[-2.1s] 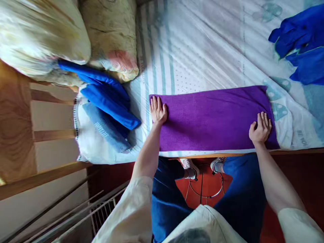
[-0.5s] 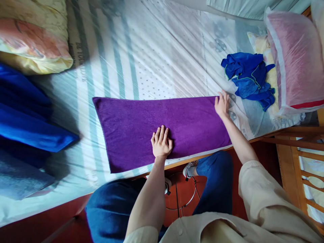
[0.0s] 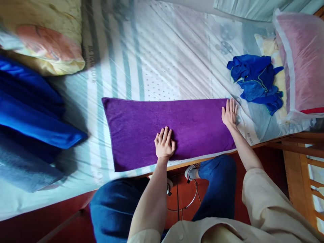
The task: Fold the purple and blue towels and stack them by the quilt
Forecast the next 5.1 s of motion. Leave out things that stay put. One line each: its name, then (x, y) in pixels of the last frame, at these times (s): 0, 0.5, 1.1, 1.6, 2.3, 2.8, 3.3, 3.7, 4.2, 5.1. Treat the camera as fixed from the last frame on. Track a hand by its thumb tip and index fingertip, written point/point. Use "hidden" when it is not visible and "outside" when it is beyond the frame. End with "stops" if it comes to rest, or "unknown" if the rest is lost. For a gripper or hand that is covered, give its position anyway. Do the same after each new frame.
purple towel: (171, 130) (171, 130) (171, 130) (171, 130) (171, 130) (171, 130) (171, 130) (180, 130) (185, 132) (223, 204)
left hand: (173, 139)/(171, 129) (172, 139)/(171, 128) (158, 145)/(158, 134) (143, 166)/(135, 156) (180, 163)/(184, 152) (181, 120)/(184, 114) (184, 103)/(184, 98) (186, 100)/(184, 98) (181, 95)/(182, 88) unknown
right hand: (222, 107)/(225, 99) (222, 122)/(224, 112) (230, 142)/(231, 132) (184, 168)/(181, 164) (186, 156)/(185, 158) (185, 157)/(184, 159) (185, 156)/(183, 157) (185, 155)/(182, 155) (187, 160)/(184, 160) (291, 186)/(271, 164)

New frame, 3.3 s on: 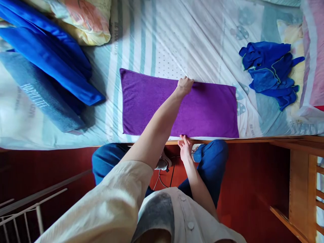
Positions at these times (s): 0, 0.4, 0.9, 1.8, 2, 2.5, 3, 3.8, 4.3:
purple towel: (182, 108) (182, 108) (186, 107) (198, 114) (223, 119) (255, 137) (194, 229) (168, 56) (175, 102)
left hand: (190, 86)/(191, 82) (193, 83)/(191, 82) (187, 75)/(189, 68) unknown
right hand: (184, 134)/(182, 136) (184, 134)/(181, 135) (185, 139)/(183, 138) (273, 155)/(261, 139) outside unknown

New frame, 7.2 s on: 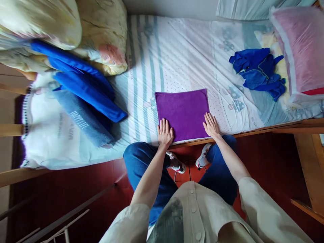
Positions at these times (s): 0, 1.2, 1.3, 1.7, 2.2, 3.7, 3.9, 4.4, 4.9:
left hand: (171, 128)/(167, 119) (160, 136)/(159, 134) (160, 136)/(161, 134) (163, 135)/(163, 134) (161, 130)/(159, 130) (159, 133)/(159, 135) (159, 135)/(159, 134) (167, 142)/(167, 131) (159, 140)/(167, 133)
right hand: (204, 123)/(203, 114) (211, 129)/(210, 127) (211, 128)/(209, 127) (208, 130)/(208, 127) (209, 124)/(209, 123) unknown

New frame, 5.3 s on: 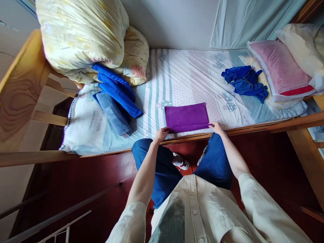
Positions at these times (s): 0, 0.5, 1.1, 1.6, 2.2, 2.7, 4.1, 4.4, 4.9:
purple towel: (187, 117) (187, 119) (187, 120) (187, 120) (186, 119) (187, 121) stops
right hand: (209, 125)/(207, 124) (209, 124)/(208, 125) (208, 124)/(208, 126) (209, 124)/(208, 123) (208, 129)/(201, 124) (209, 129)/(203, 126) (206, 124)/(205, 124) (207, 123)/(204, 122) (206, 129)/(200, 123)

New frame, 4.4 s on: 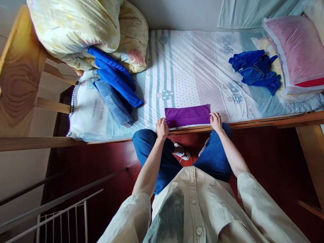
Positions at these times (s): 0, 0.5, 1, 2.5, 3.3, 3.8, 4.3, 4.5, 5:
purple towel: (188, 116) (188, 116) (188, 117) (188, 118) (190, 117) (184, 115) (170, 110) (152, 104) (119, 86)
left hand: (166, 124)/(168, 120) (170, 128)/(174, 120) (167, 126)/(171, 121) (166, 118)/(167, 120) (179, 117)/(179, 122) (169, 112)/(169, 113) (155, 107)/(152, 104) (157, 113)/(152, 106) (146, 108)/(141, 106)
right hand: (210, 117)/(207, 115) (208, 122)/(202, 116) (209, 119)/(208, 116) (209, 114)/(210, 117) (203, 121)/(200, 116) (184, 117)/(183, 105) (157, 110)/(156, 102) (135, 103)/(138, 92) (88, 84)/(99, 66)

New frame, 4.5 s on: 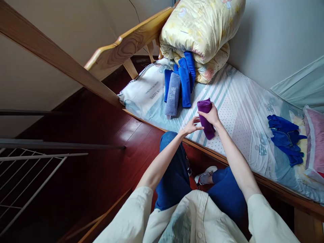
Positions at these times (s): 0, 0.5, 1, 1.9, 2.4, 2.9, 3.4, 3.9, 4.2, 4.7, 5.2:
purple towel: (207, 119) (191, 91) (186, 92) (187, 100) stops
blue towel: (291, 138) (291, 138) (291, 138) (291, 138) (291, 138) (291, 138) (291, 138) (294, 139) (286, 150) (248, 161) (269, 168)
left hand: (204, 128)/(201, 118) (192, 115)/(188, 111) (188, 113)/(184, 109) (197, 139)/(199, 132) (212, 150)/(212, 147) (225, 145)/(221, 150) (226, 147)/(223, 150) (226, 147)/(223, 150) (226, 147)/(224, 150) (225, 147)/(222, 150) (229, 168)/(228, 165)
right hand: (197, 111)/(203, 105) (183, 82)/(195, 74) (178, 86)/(188, 78) (218, 144)/(220, 141) (241, 164)/(241, 161) (249, 161)/(251, 157) (277, 136)/(283, 135) (299, 138)/(303, 137) (276, 169)/(276, 172) (256, 205)/(245, 199) (268, 209)/(262, 207)

